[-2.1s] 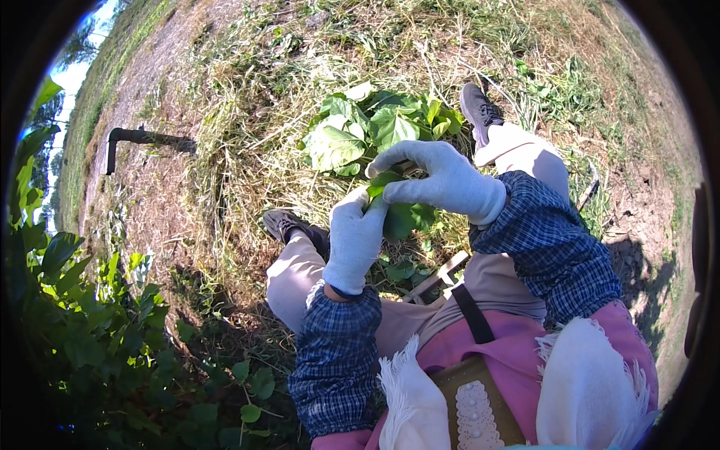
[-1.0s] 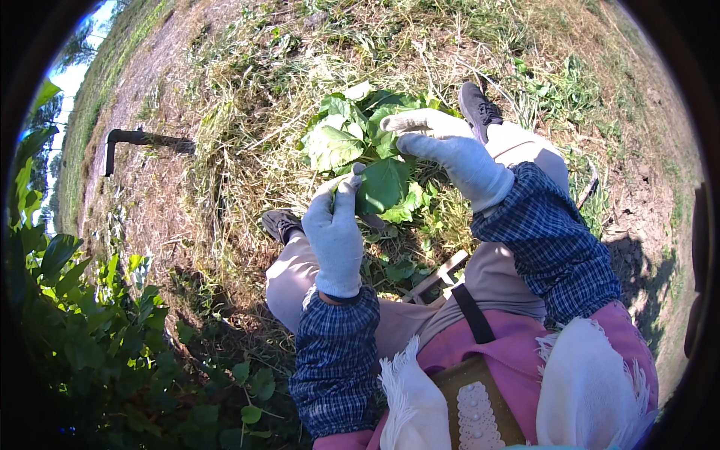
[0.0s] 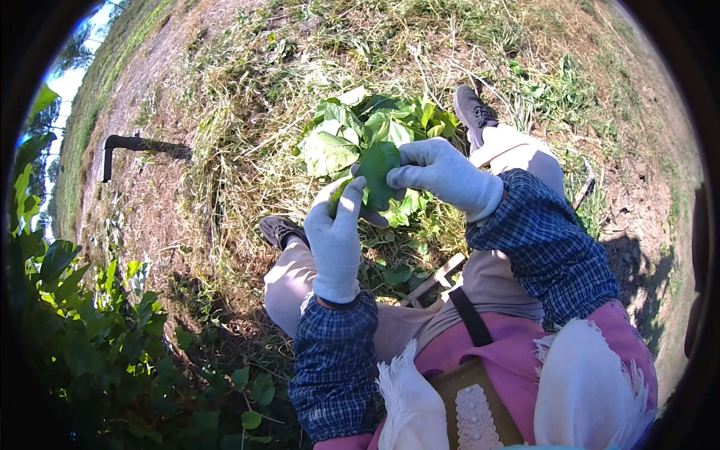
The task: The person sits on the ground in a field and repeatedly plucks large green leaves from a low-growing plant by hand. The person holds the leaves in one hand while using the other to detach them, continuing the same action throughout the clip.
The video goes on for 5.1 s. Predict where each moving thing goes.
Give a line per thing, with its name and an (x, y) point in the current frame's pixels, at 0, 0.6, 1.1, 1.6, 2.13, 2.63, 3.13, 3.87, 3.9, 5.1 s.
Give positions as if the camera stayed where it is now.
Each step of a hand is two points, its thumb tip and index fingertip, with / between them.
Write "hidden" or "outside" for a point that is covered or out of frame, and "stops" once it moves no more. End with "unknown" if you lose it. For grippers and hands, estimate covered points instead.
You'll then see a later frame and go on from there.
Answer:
small green leaf sprig: (376, 174) (368, 177) (360, 168) (378, 172) (324, 167) (373, 167) (378, 175) (395, 160) (395, 161) (384, 172)
left hand: (357, 185)/(366, 180) (346, 191)/(356, 196) (348, 187)/(359, 189) (361, 190)/(373, 191) (316, 188)/(326, 186) (356, 188)/(369, 187) (348, 192)/(360, 192) (374, 192)/(385, 193) (374, 192)/(386, 194) (365, 186)/(380, 187)
right hand: (388, 180)/(384, 180) (396, 173)/(394, 170) (386, 181)/(384, 181) (387, 197)/(385, 199) (401, 174)/(400, 184) (378, 194)/(376, 196) (382, 200)/(381, 204) (385, 177)/(381, 181) (386, 175)/(381, 178) (381, 191)/(374, 192)

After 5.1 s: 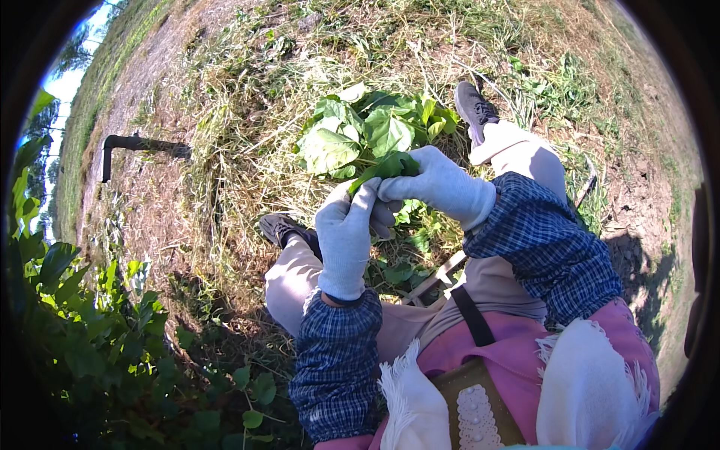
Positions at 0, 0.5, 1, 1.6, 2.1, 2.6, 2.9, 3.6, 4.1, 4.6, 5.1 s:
small green leaf sprig: (385, 170) (387, 175) (413, 151) hidden hidden hidden hidden hidden hidden hidden hidden
bunch of large serrated green leaves: (390, 202) (390, 202) (390, 202) (390, 202) (390, 202) (392, 206) (387, 210) (369, 196) (364, 180) (370, 196) (361, 197)
left hand: (366, 183)/(381, 184) (362, 193)/(375, 197) (322, 194)/(333, 188) (382, 254)/(373, 236) (385, 257)/(372, 238) (384, 247)/(370, 227) (352, 217)/(334, 197) (346, 189)/(346, 180) (345, 177)/(346, 170) (345, 184)/(347, 178) (331, 182)/(329, 175)
right hand: (381, 189)/(375, 190) (385, 197)/(381, 201) (401, 177)/(402, 182) (413, 214)/(412, 199) (396, 189)/(389, 173) (393, 199)/(394, 190) (389, 190)/(390, 185) (391, 167)/(375, 154) (397, 153)/(381, 129) (394, 156)/(389, 152) (392, 137)/(392, 136)

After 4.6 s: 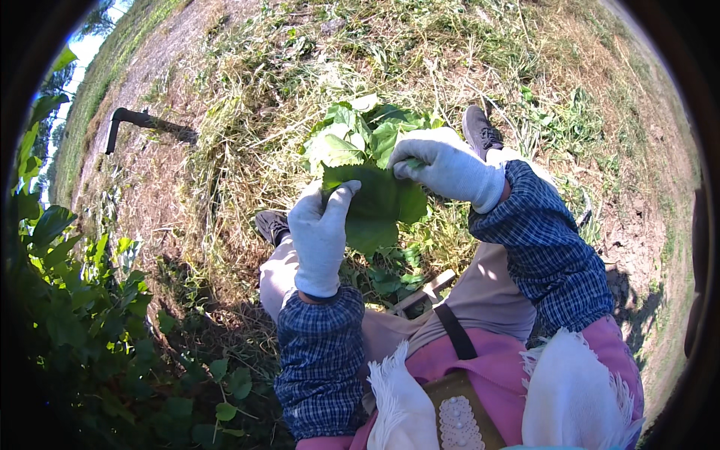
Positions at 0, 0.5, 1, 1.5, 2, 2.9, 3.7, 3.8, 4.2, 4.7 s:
bunch of large serrated green leaves: (372, 205) (364, 205) (345, 198) (351, 198) (355, 190) (375, 219) (368, 218) stops
left hand: (350, 190)/(352, 184) (337, 186)/(336, 179) (305, 185)/(303, 179) (312, 184)/(312, 178) (316, 183)/(321, 184) (383, 210)/(382, 194) (354, 194)/(358, 184) (355, 194)/(359, 185) (347, 194)/(351, 183) (354, 196)/(358, 185)
right hand: (401, 169)/(396, 165) (401, 151)/(401, 150) (420, 134)/(414, 132) (396, 162)/(393, 153) (398, 160)/(398, 155) (391, 198)/(384, 187) (384, 184)/(383, 178) (386, 181)/(384, 176) (387, 165)/(384, 161) (385, 182)/(380, 167)

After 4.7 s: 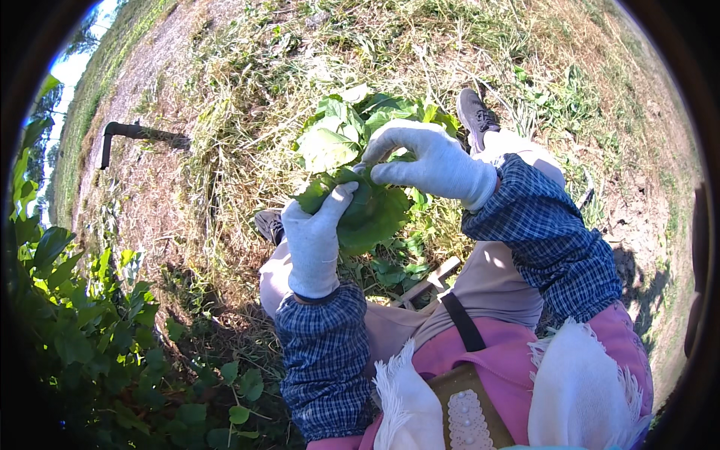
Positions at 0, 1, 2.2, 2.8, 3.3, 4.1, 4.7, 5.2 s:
bunch of large serrated green leaves: (362, 210) (355, 208) (368, 212) (359, 210) (366, 216) (371, 213) (354, 198) (349, 202)
left hand: (347, 189)/(350, 177) (332, 188)/(333, 177) (350, 190)/(351, 179) (335, 189)/(339, 173) (350, 188)/(351, 171) (345, 192)/(349, 180) (312, 185)/(313, 176) (312, 185)/(312, 176)
right hand: (378, 172)/(372, 157) (387, 149)/(379, 142) (377, 179)/(369, 166) (393, 136)/(390, 133) (377, 178)/(374, 170) (376, 165)/(372, 160) (397, 128)/(390, 128) (405, 122)/(397, 120)

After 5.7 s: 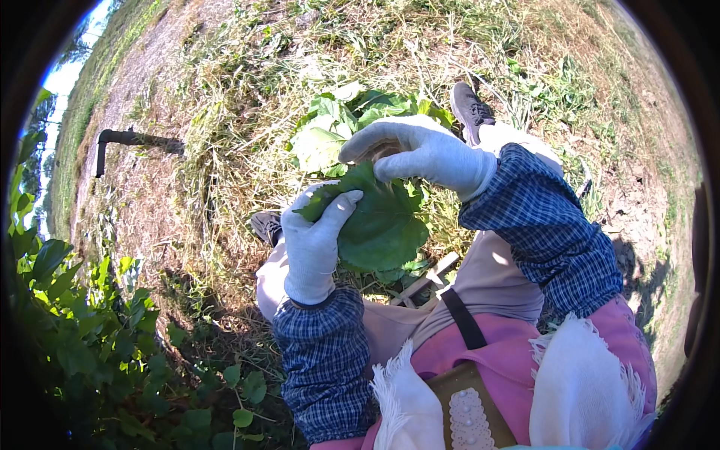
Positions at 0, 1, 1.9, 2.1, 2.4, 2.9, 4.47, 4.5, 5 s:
bunch of large serrated green leaves: (372, 220) (364, 214) (357, 212) (359, 213) (361, 218) (361, 218) (312, 190) (311, 192) (306, 196)
left hand: (350, 198)/(352, 186) (331, 191)/(334, 179) (315, 186)/(317, 179) (319, 185)/(322, 178) (321, 188)/(323, 178) (317, 189)/(320, 179) (257, 194)/(262, 184) stops
right hand: (379, 169)/(353, 156) (378, 162)/(363, 152) (391, 134)/(379, 133) (378, 169)/(362, 155) (380, 187)/(364, 169) (375, 192)/(375, 182) (394, 121)/(390, 119) (396, 120)/(391, 118) (425, 100)/(414, 101)

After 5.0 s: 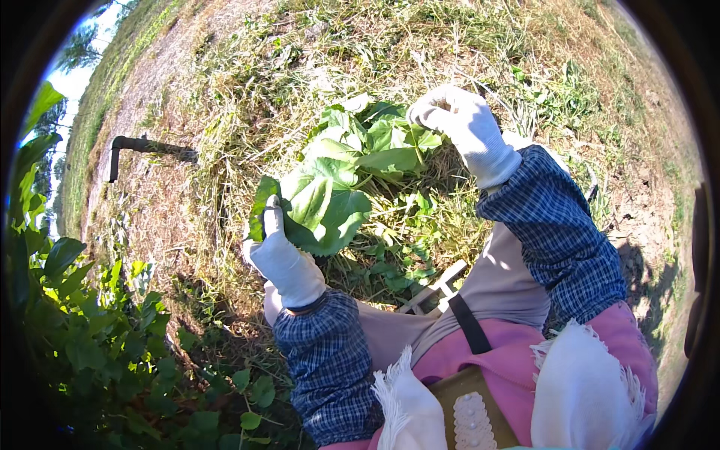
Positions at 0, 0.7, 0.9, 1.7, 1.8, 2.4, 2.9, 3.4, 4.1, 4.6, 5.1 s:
bunch of large serrated green leaves: (316, 206) (385, 205) (389, 211) (370, 203) (364, 202) (341, 202) (387, 218) (392, 218) (382, 220) stops
left hand: (271, 206)/(274, 198) (345, 213)/(345, 183) (351, 211)/(349, 180) (336, 213)/(341, 178) (333, 215)/(333, 177) (313, 214)/(305, 180) (377, 195)/(376, 189) (381, 198)/(380, 191) (365, 201)/(366, 186) (339, 209)/(351, 179) (353, 205)/(356, 177)
right hand: (426, 113)/(416, 114) (386, 159)/(387, 153) (382, 180)/(377, 170) (383, 154)/(379, 150) (385, 148)/(381, 143) (404, 139)/(402, 136) (384, 173)/(376, 161) (380, 171)/(379, 167) (386, 149)/(383, 147) (384, 186)/(387, 178) (382, 189)/(381, 183)

